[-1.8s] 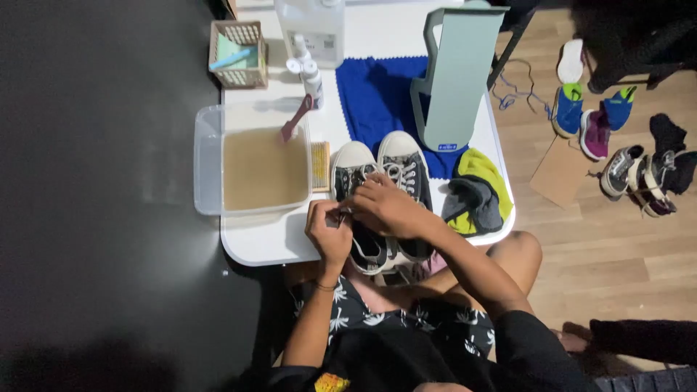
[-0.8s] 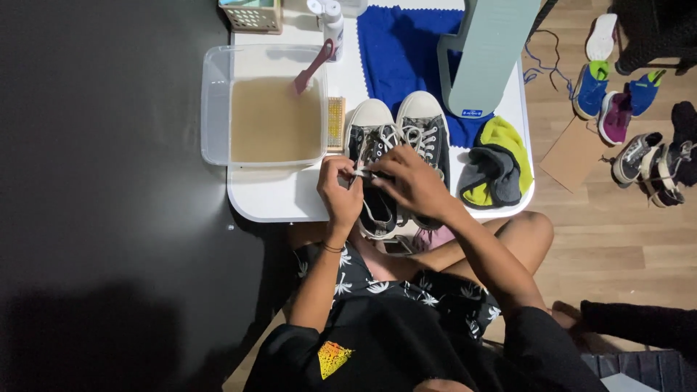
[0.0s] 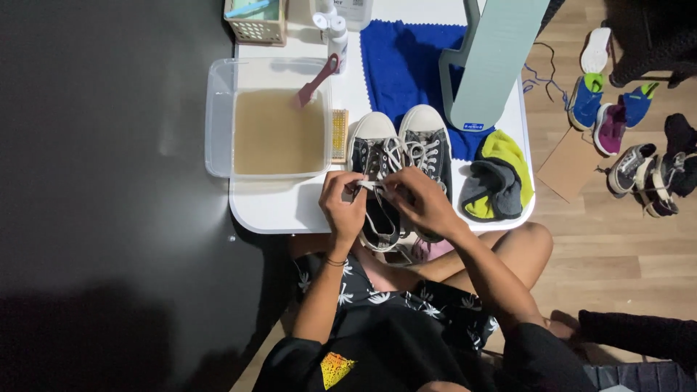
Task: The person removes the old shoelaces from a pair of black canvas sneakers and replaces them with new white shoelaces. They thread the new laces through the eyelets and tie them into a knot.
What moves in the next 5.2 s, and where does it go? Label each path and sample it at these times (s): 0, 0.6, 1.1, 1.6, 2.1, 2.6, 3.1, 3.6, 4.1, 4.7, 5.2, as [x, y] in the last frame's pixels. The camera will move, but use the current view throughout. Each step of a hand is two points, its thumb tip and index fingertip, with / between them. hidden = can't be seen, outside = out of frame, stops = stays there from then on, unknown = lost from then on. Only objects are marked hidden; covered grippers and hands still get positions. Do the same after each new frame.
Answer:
white shoelace: [374, 184] [375, 178] [374, 183] [381, 177] [384, 181] [388, 184] [404, 187] [410, 196] [421, 198] [434, 203] [460, 199]
left hand: [364, 177]/[363, 178] [363, 177]/[361, 178] [363, 178]/[365, 172] [359, 184]/[372, 170] [361, 181]/[370, 170] [361, 180]/[370, 171] [360, 183]/[372, 171] [361, 186]/[373, 172] [360, 182]/[371, 173] [358, 182]/[370, 173] [360, 195]/[369, 173]
right hand: [391, 197]/[384, 186] [388, 201]/[392, 192] [387, 186]/[383, 178] [393, 185]/[383, 184] [401, 200]/[392, 184] [403, 214]/[409, 207] [418, 221]/[434, 221] [440, 220]/[440, 207] [499, 255]/[478, 217] [524, 261]/[510, 209] [610, 239]/[592, 201]

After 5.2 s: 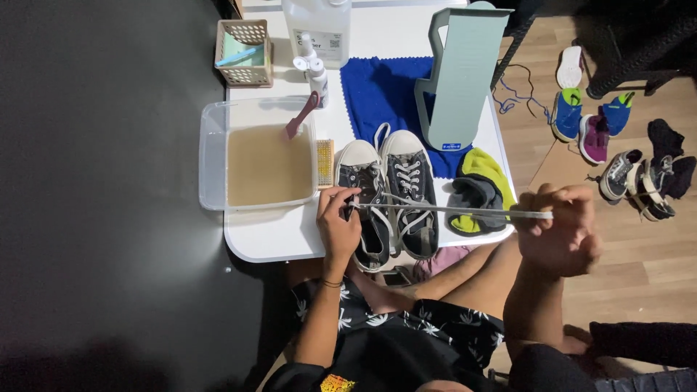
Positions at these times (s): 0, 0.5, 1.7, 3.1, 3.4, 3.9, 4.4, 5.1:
white shoelace: [444, 209] [471, 215] [423, 196] [437, 204] stops
left hand: [353, 213]/[359, 192] [352, 212]/[358, 192] [348, 204]/[356, 190] [356, 204]/[354, 196] [352, 204]/[352, 198] [358, 208]/[358, 200] [354, 208]/[352, 197] [351, 203]/[344, 194]
right hand: [585, 236]/[562, 202] [658, 246]/[619, 213] [463, 182]/[459, 191] [360, 214]/[368, 203] [360, 209]/[361, 202] [373, 196]/[375, 192] [363, 217]/[361, 208] [361, 208]/[361, 205]

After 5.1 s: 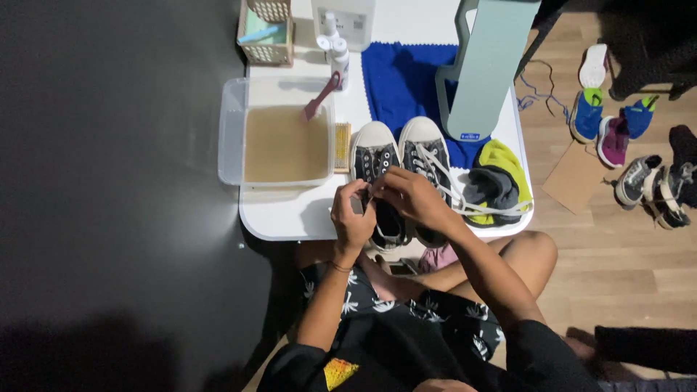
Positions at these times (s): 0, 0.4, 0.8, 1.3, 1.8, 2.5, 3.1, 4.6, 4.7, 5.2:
white shoelace: [453, 196] [390, 179] [400, 182] [419, 183] [429, 174] [410, 178] [423, 178] [436, 153] [435, 153] [439, 159]
right hand: [379, 196]/[379, 192] [397, 169]/[394, 165] [412, 173]/[416, 159] [448, 182]/[449, 187] [466, 159]/[470, 151] [416, 178]/[414, 179] [442, 181]/[441, 156] [382, 192]/[380, 185] [385, 191]/[382, 187] [501, 144]/[489, 144]

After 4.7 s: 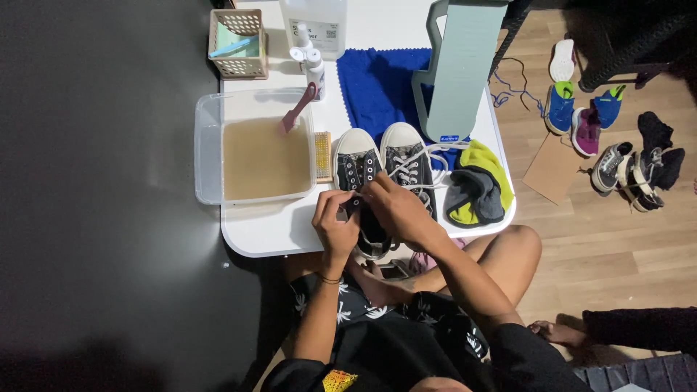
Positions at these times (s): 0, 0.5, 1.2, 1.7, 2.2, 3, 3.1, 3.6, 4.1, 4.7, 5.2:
white shoelace: [416, 157] [420, 163] [427, 157] [428, 157] [389, 193] [436, 157] [436, 157] [426, 157] [430, 158] [425, 160] [432, 201]
left hand: [356, 197]/[355, 195] [354, 199]/[353, 193] [351, 200]/[355, 189] [356, 200]/[356, 189] [354, 201]/[359, 192] [357, 197]/[356, 191] [356, 197]/[357, 191] [359, 197]/[359, 192] [360, 196]/[359, 192] [356, 199]/[369, 193] [345, 199]/[360, 194]
right hand: [370, 197]/[366, 193] [478, 144]/[467, 145] [380, 196]/[368, 183] [367, 190]/[364, 185] [403, 145]/[399, 139] [396, 191]/[397, 186] [403, 187]/[406, 182] [423, 182]/[415, 171] [392, 204]/[379, 193] [398, 212]/[389, 199] [500, 231]/[506, 220]

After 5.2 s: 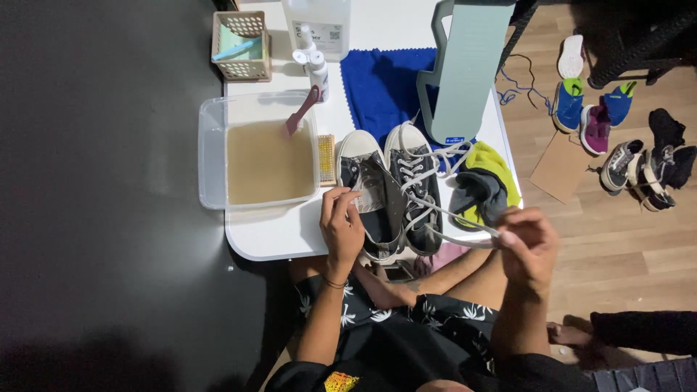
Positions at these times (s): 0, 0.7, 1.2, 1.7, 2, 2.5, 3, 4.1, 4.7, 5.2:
white shoelace: [436, 201] [494, 212] [428, 183] [428, 173] [441, 194] [520, 209] [540, 196] [462, 196] [540, 188] [434, 182]
right hand: [504, 232]/[511, 221] outside [433, 211]/[429, 196] [420, 199]/[423, 201] [485, 197]/[480, 203] [654, 248]/[649, 235] [642, 217]/[649, 202] [493, 193]/[491, 196] [591, 186]/[586, 193] [414, 202]/[417, 186]

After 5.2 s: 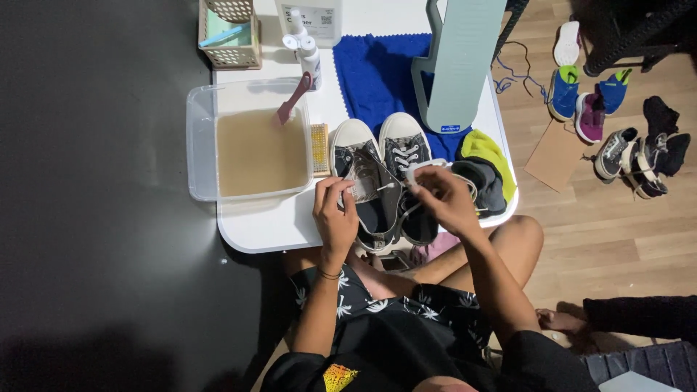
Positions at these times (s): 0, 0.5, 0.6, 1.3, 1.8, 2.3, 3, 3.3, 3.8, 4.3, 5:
white shoelace: [430, 171] [426, 177] [426, 176] [440, 192] [473, 229] [425, 286] [405, 245] [413, 253] [435, 229] [451, 247] [390, 249]
left hand: [345, 188]/[355, 184] [346, 188]/[355, 185] [346, 188]/[355, 185] [346, 189]/[354, 185] [348, 189]/[353, 183] [435, 326]/[441, 250] [387, 266]/[395, 255] [416, 265]/[425, 256] [424, 241]/[418, 215] [392, 232]/[433, 220] [391, 247]/[401, 231]
right hand: [410, 192]/[413, 176] [408, 197]/[408, 185] [411, 194]/[411, 185] [465, 191]/[467, 186] [523, 250]/[521, 233] [407, 297]/[420, 290] [427, 253]/[420, 214] [406, 265]/[389, 237] [461, 219]/[438, 198] [477, 232]/[451, 229] [396, 251]/[385, 208]

